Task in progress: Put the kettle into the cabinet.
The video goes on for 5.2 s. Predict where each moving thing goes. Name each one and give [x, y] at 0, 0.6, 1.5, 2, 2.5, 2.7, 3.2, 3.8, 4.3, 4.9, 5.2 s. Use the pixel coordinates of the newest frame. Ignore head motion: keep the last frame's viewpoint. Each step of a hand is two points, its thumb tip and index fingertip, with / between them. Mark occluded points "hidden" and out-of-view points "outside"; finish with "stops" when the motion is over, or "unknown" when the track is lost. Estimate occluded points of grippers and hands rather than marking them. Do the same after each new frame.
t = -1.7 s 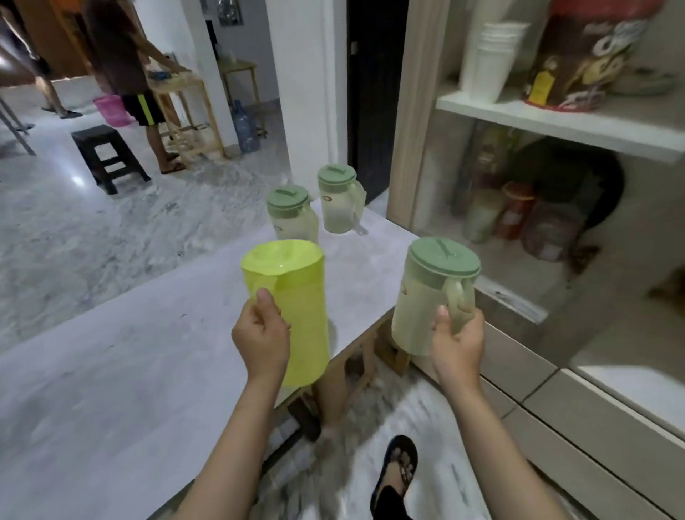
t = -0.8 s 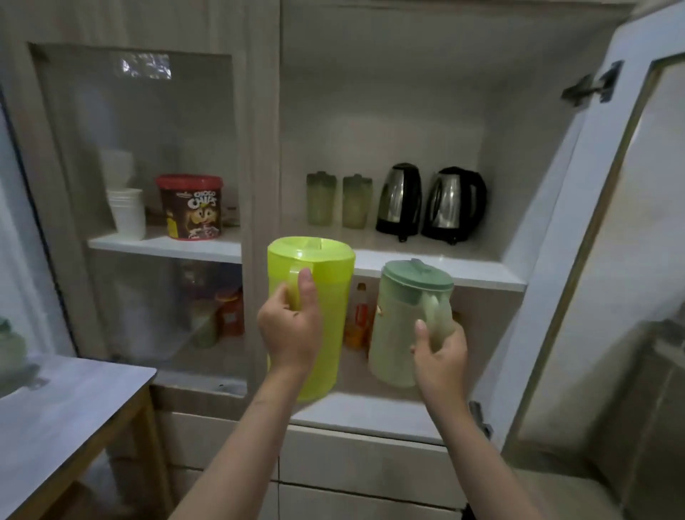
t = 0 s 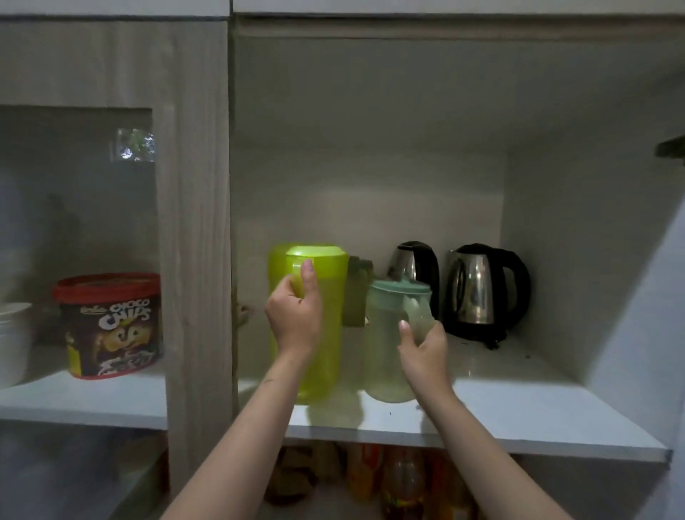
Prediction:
tall yellow-green plastic pitcher: [310, 319] [314, 302] stops
translucent pitcher with green lid: [396, 339] [367, 312] stops
translucent pitcher with green lid: outside outside outside outside outside outside outside outside outside outside [295, 473]
left hand: [306, 262]/[303, 302] [302, 258]/[302, 290] [321, 406]/[270, 391] outside unknown
right hand: [402, 319]/[412, 319] [369, 308]/[379, 307] [366, 386]/[396, 366] outside unknown

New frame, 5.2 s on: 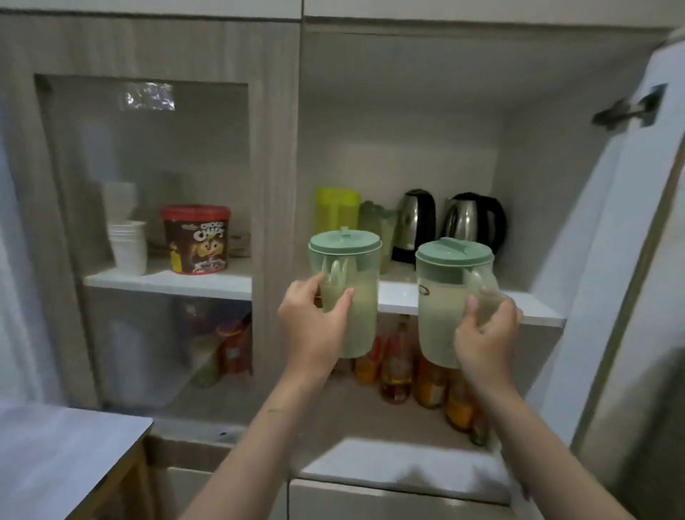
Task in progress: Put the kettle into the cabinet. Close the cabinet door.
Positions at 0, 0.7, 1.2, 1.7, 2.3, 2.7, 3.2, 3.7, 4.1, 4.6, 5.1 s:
translucent pitcher with green lid: [346, 292] [437, 248] stops
translucent pitcher with green lid: [454, 302] [498, 255] [483, 250] stops
wood-framed glass cabinet door: [642, 300] [642, 300] [642, 300] [642, 300] [642, 300] [642, 300] [642, 300] [642, 300] outside outside [563, 352]
left hand: [350, 286]/[329, 268] [456, 229]/[437, 224] [458, 239]/[445, 245] [469, 259]/[431, 240] [543, 446]/[463, 370] outside/[488, 483] unknown
right hand: [471, 296]/[477, 296] [513, 236]/[520, 238] [498, 241]/[500, 245] [503, 249]/[532, 249] [572, 359]/[613, 338] outside unknown

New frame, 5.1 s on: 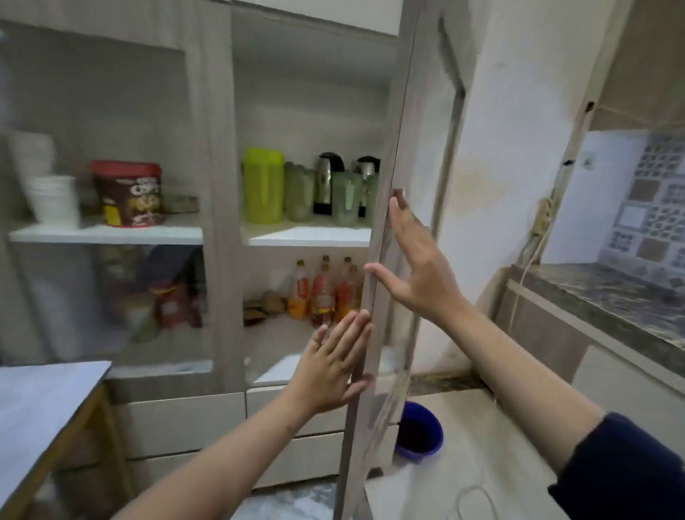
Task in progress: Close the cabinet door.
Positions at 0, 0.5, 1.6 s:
wood-framed glass cabinet door: [415, 247] [371, 222] [350, 218]
left hand: [372, 371]/[365, 317] [260, 320]/[250, 269] [248, 271]/[239, 234]
right hand: [365, 264]/[395, 201] [264, 238]/[269, 182] [255, 234]/[253, 175]

